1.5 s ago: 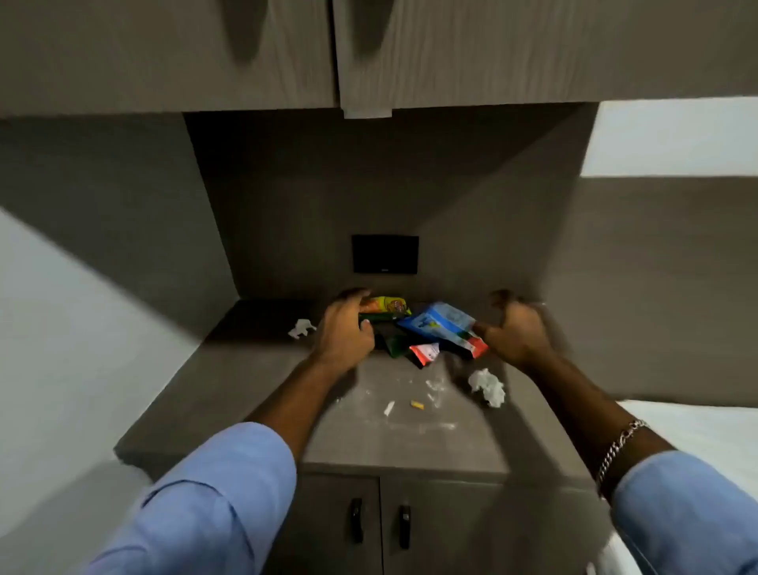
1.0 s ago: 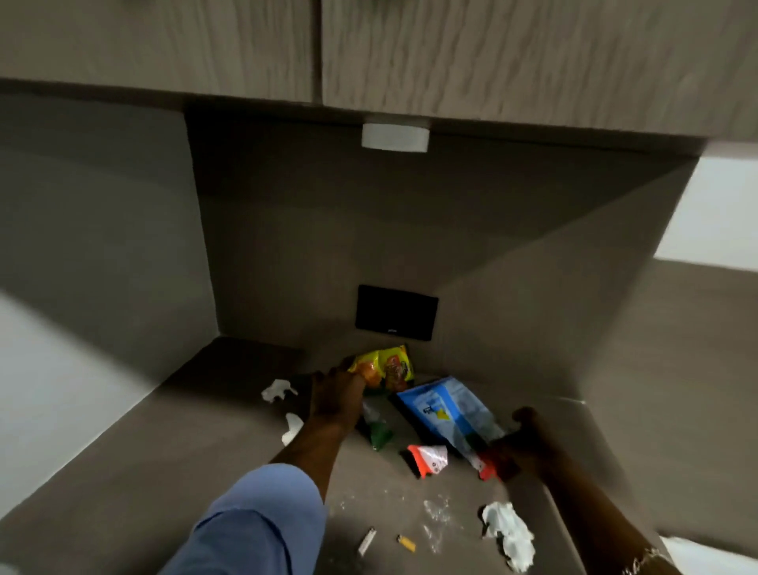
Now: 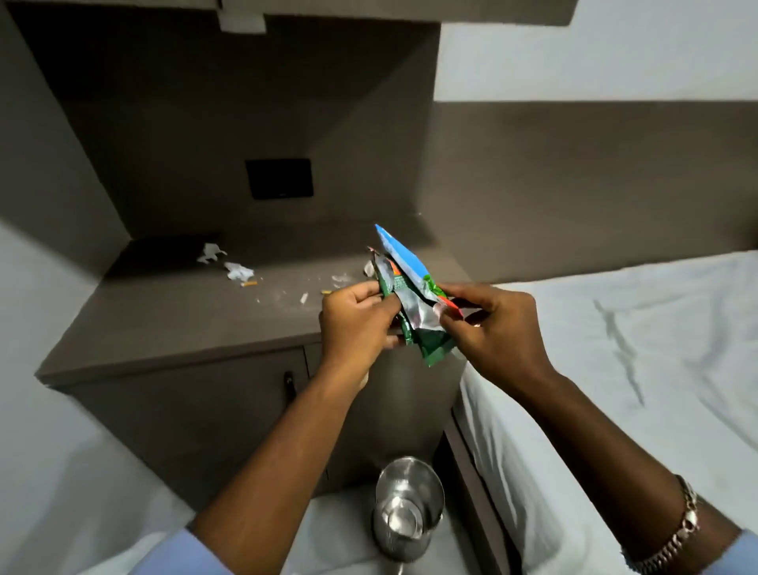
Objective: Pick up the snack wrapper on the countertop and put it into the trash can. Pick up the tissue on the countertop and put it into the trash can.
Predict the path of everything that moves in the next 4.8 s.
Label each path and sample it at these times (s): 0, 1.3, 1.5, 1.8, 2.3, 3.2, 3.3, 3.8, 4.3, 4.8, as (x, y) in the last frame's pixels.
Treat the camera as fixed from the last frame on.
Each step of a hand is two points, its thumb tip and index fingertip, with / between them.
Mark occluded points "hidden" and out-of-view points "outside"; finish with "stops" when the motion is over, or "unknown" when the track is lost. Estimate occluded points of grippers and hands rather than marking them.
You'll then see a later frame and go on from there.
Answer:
yellow-green snack wrapper: (409, 308) (386, 512) (391, 516) stops
blue and red snack wrapper: (415, 268) (415, 515) (410, 509) stops
large crumpled white tissue: (370, 269) (370, 269) (370, 269) (370, 269) (377, 268) (294, 246) (295, 241) (354, 267) (429, 414) (418, 442)
crumpled white tissue: (239, 272) (239, 272) (239, 272) (239, 272) (240, 274) (229, 267) (234, 266) (333, 291) (414, 437) (420, 464)
small crumpled white tissue: (211, 253) (211, 253) (211, 253) (211, 253) (211, 253) (233, 253) (236, 243) (322, 268) (409, 421) (419, 462)
left hand: (402, 296)/(407, 290) (397, 493)/(398, 488) (412, 482)/(411, 473) (415, 397)/(416, 389) (258, 262)/(257, 250) (228, 243)/(218, 260) (232, 244)/(227, 257) (323, 287)/(327, 279) (411, 435)/(403, 432) (402, 469)/(398, 459)
right hand: (444, 311)/(434, 284) (431, 480)/(433, 473) (445, 469)/(442, 459) (437, 391)/(433, 381) (379, 273)/(370, 252) (290, 241)/(288, 235) (294, 237)/(290, 230) (358, 269)/(354, 255) (431, 413)/(428, 406) (452, 443)/(445, 438)

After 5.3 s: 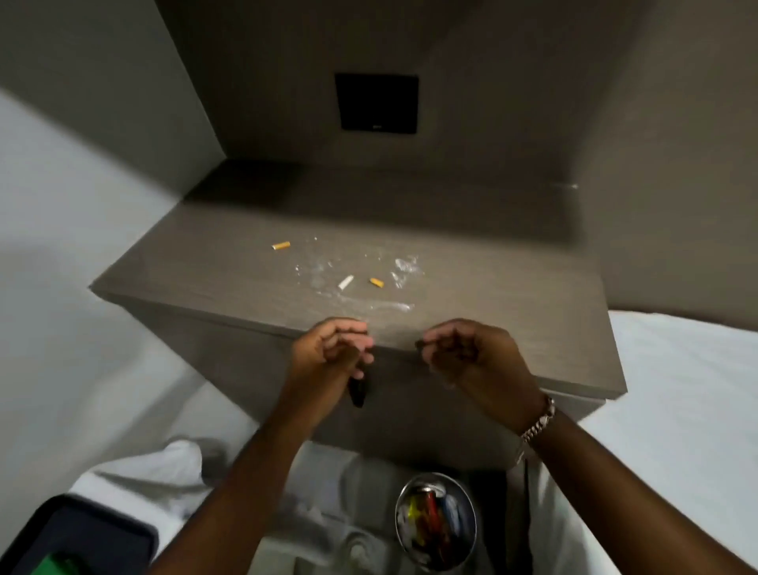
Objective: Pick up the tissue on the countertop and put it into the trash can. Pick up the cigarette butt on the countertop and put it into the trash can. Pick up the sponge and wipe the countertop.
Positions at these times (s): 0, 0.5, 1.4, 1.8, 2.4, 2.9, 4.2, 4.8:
white cigarette butt: (346, 282) (346, 282) (346, 279) (425, 413) (445, 526) hidden hidden hidden
green sponge: (53, 567) (53, 567) (53, 567) (53, 567) (53, 567) (53, 567) (280, 556) (457, 527)
left hand: (356, 343)/(365, 332) (283, 243)/(280, 234) (323, 269)/(327, 269) (393, 431)/(401, 427) (427, 527)/(433, 521) (236, 574)/(252, 551) outside/(233, 541) (410, 531)/(394, 511)
right hand: (431, 357)/(425, 347) (369, 276)/(375, 276) (341, 285)/(356, 283) (430, 418)/(439, 428) (466, 513)/(465, 514) (352, 518)/(344, 523) outside/(242, 548) (446, 530)/(452, 513)

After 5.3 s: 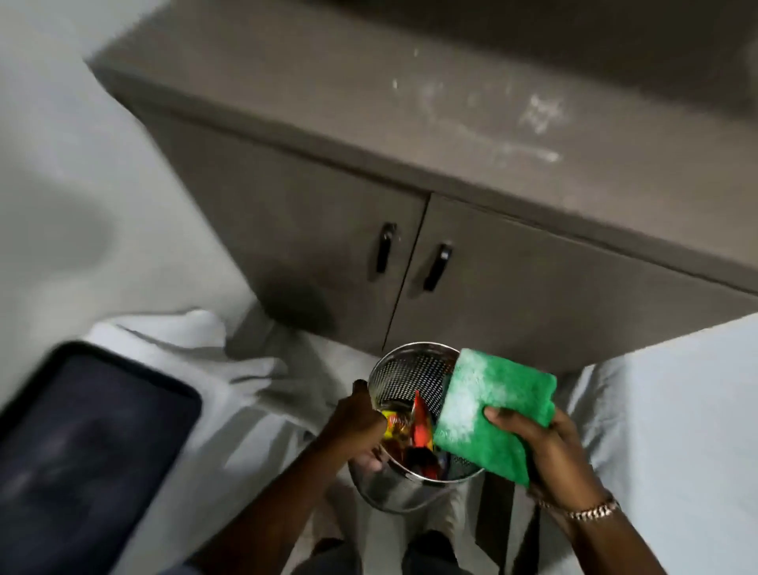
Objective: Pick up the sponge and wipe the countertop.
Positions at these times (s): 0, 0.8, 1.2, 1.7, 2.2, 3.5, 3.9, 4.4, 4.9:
green sponge: (494, 414) (533, 70) (437, 197) (392, 56) (480, 0) (524, 428) (504, 443) (381, 452) (68, 462)
metal mesh trash can: (420, 421) (416, 337) (412, 335) (396, 307) (395, 307) (483, 427) (466, 430) (458, 431) (458, 431)
left hand: (379, 416)/(379, 397) (348, 292)/(350, 301) (317, 306)/(340, 303) (302, 272)/(318, 267) (300, 287)/(325, 274) (455, 454)/(438, 417) (446, 446)/(435, 421) (362, 432)/(383, 423) outside
right hand: (488, 424)/(485, 396) (546, 91)/(557, 65) (482, 202)/(430, 127) (401, 73)/(394, 40) (498, 16)/outside (534, 451)/(529, 417) (503, 453)/(499, 429) (410, 487)/(378, 444) (46, 484)/(60, 430)

